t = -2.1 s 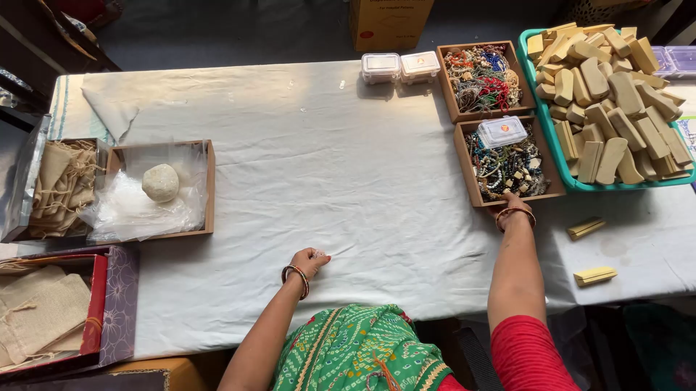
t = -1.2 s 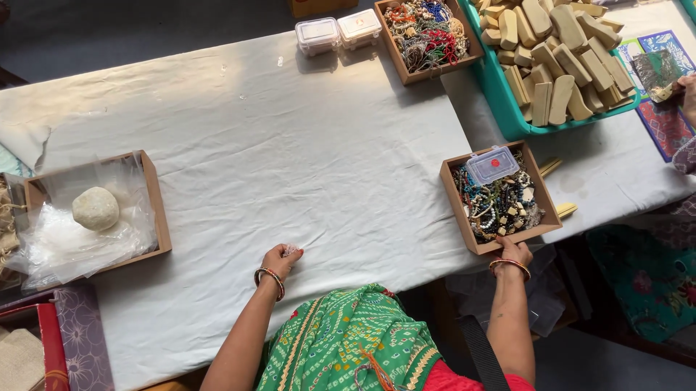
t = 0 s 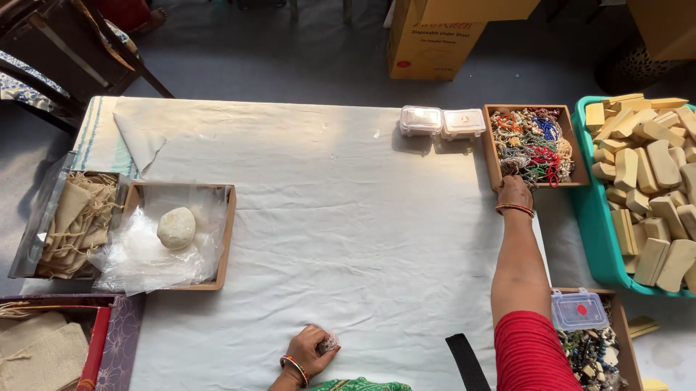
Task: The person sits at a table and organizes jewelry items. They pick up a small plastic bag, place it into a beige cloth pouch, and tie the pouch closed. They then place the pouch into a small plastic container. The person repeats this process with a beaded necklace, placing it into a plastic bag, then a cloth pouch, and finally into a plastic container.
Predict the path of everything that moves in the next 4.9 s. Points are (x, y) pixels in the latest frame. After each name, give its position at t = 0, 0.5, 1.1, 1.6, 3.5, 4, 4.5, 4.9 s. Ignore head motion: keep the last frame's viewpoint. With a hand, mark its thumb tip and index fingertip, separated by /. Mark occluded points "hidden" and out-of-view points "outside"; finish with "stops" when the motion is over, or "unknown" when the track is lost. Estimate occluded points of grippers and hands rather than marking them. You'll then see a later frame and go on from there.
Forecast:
brown box of colorful bead necklaces: (533, 146) (530, 154) (532, 158) (530, 148) (527, 158) (541, 200) (531, 217) (540, 220)
right hand: (496, 187)/(503, 184) (499, 193)/(504, 194) (492, 198)/(501, 197) (494, 174)/(510, 176) (537, 184)/(536, 186) (559, 235)/(558, 232) (552, 253)/(553, 256) (515, 259)/(526, 250)

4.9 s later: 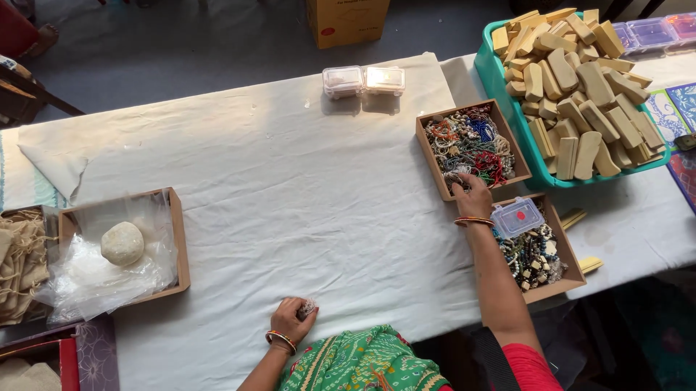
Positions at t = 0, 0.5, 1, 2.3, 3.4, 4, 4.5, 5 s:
brown box of dark bead bracelets with a clear lid on top: (530, 250) (520, 241) (506, 234) (500, 252) stops
small pale bead necklace: (307, 310) (311, 291) (313, 295) (298, 292) (334, 288) (335, 293) (321, 292) (319, 298)
small clear plastic bag: hidden hidden hidden hidden hidden (1, 311) (282, 299) (262, 293)
round grey stone: (122, 244) (122, 244) (122, 244) (122, 244) (122, 244) (127, 256) stops
left hand: (316, 308)/(307, 307) (319, 293)/(310, 291) (321, 296)/(314, 292) (301, 291)/(295, 290) (68, 276)/(63, 275) outside (259, 293)/(264, 282) (290, 311)/(288, 307)
right hand: (455, 185)/(462, 174) (479, 259)/(484, 256) (468, 259)/(475, 252) (301, 285)/(288, 285) (330, 272)/(328, 277) (330, 277)/(328, 281) (312, 277)/(315, 274) (319, 286)/(315, 286)

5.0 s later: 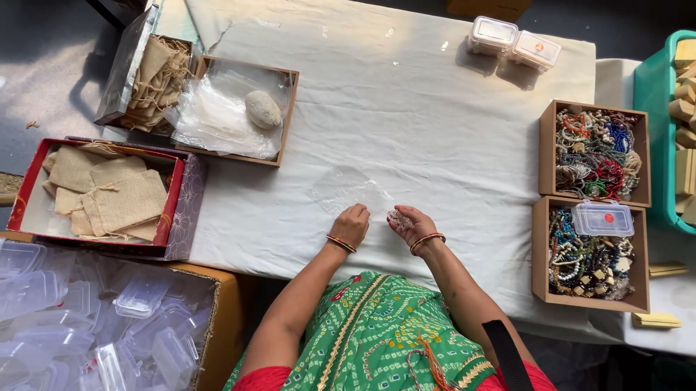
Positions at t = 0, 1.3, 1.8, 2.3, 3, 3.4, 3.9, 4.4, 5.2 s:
small pale bead necklace: (398, 219) hidden (388, 217) (390, 214) (391, 203) (374, 201) (384, 190) (379, 190) (383, 198)
small clear plastic bag: (350, 193) (371, 201) (386, 208) (392, 207) (394, 205) (375, 200) (384, 189) (378, 189) (390, 195)
left hand: (367, 219)/(368, 214) (357, 184)/(384, 184) (377, 202)/(377, 192) (375, 198)/(374, 194) (362, 184)/(375, 182) (365, 187)/(372, 182) (386, 197)/(384, 191) (382, 188)/(378, 182) (389, 199)/(396, 190)
right hand: (403, 208)/(398, 207) (400, 205)/(407, 199) (400, 197)/(396, 191) (404, 201)/(401, 194) (401, 201)/(406, 199) (401, 199)/(401, 199) (396, 202)/(400, 188) (404, 196)/(407, 178) (400, 203)/(398, 196)

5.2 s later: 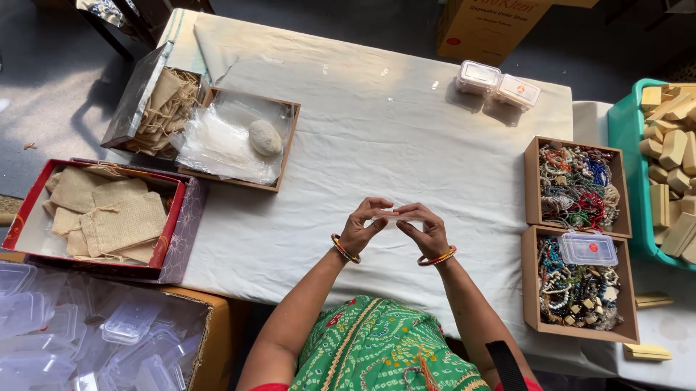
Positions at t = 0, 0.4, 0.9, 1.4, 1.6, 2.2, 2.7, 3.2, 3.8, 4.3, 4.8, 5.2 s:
small pale bead necklace: (382, 220) (384, 224) (378, 234) (380, 227) (387, 228) (397, 239) (386, 224) (392, 235) hidden hidden hidden hidden
small clear plastic bag: (389, 217) (390, 210) (382, 231) (412, 219) (409, 214) (400, 219) (387, 221) (392, 229) (380, 229) (388, 233) (399, 236) (390, 238)
beige cloth drawstring pouch: (124, 223) (124, 223) (124, 223) (124, 223) (124, 223) (124, 223) (124, 223) (124, 223) (124, 223) (124, 225) (124, 210) (337, 214)
left hand: (388, 221)/(395, 213) (373, 201)/(381, 193) (384, 228)/(390, 208) (378, 224)/(381, 223) (386, 222)/(390, 224) (389, 221)/(390, 219) (378, 213)/(381, 213) (389, 227)/(394, 219) (377, 233)/(382, 218) (153, 239)/(125, 207) (131, 222)/(131, 217) (320, 198)/(317, 188)
right hand: (398, 226)/(396, 218) (407, 216)/(400, 211) (433, 201)/(426, 202) (456, 204)/(442, 196) (435, 214)/(411, 211) (401, 222)/(399, 216) (403, 242)/(394, 221) (400, 226)/(397, 220) (385, 230)/(389, 217) (390, 235)/(386, 229) (402, 238)/(398, 232) (392, 238)/(388, 232)

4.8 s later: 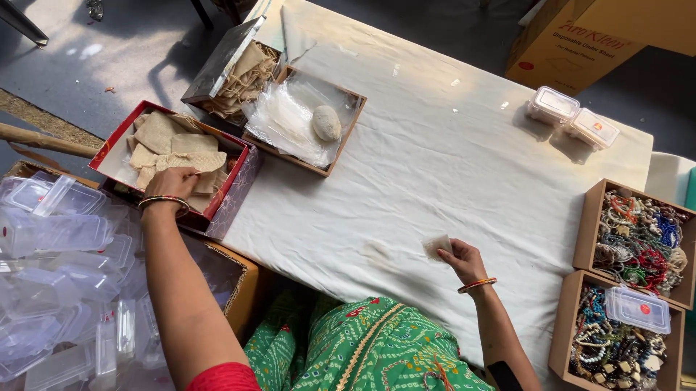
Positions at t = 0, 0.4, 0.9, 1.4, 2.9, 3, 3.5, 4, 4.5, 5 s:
small clear plastic bag: (437, 248) (429, 247) (424, 255) hidden (410, 242) (409, 243) (424, 230) hidden hidden hidden
beige cloth drawstring pouch: (191, 165) (384, 213) (397, 222) (413, 219) (406, 206) (406, 207) stops
left hand: (195, 177)/(195, 173) (369, 192)/(368, 183) (388, 248)/(384, 245) (403, 227)/(407, 226) (398, 235)/(403, 229) (397, 235)/(402, 229) (393, 235)/(396, 230) (392, 236)/(394, 228) (389, 234)/(388, 224) (386, 235)/(388, 230)
right hand: (440, 250)/(437, 243) (432, 247)/(428, 241) (427, 256)/(423, 249) (408, 264)/(407, 255) (417, 230)/(424, 229) (415, 231)/(426, 234) (414, 231)/(428, 230) (407, 232)/(408, 228) (400, 231)/(403, 222) (409, 223)/(409, 219)

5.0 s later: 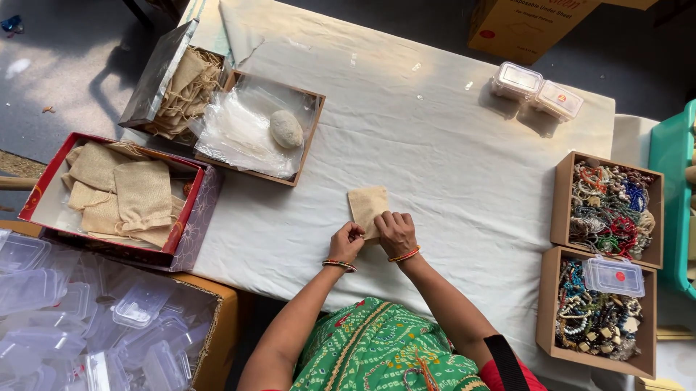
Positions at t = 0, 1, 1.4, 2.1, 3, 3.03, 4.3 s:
beige cloth drawstring pouch: (369, 211) (365, 213) (363, 215) (367, 213) (370, 221) (371, 223) (370, 233)
left hand: (360, 238)/(362, 233) (349, 241)/(352, 231) (345, 235)/(346, 229) (357, 232)/(364, 229) (358, 239)/(364, 233) (358, 239)/(365, 232) (367, 224)/(365, 219)
right hand: (381, 225)/(380, 221) (385, 238)/(384, 228) (371, 234)/(371, 229) (391, 238)/(382, 231) (385, 242)/(382, 236) (386, 240)/(383, 234) (371, 237)/(379, 225)

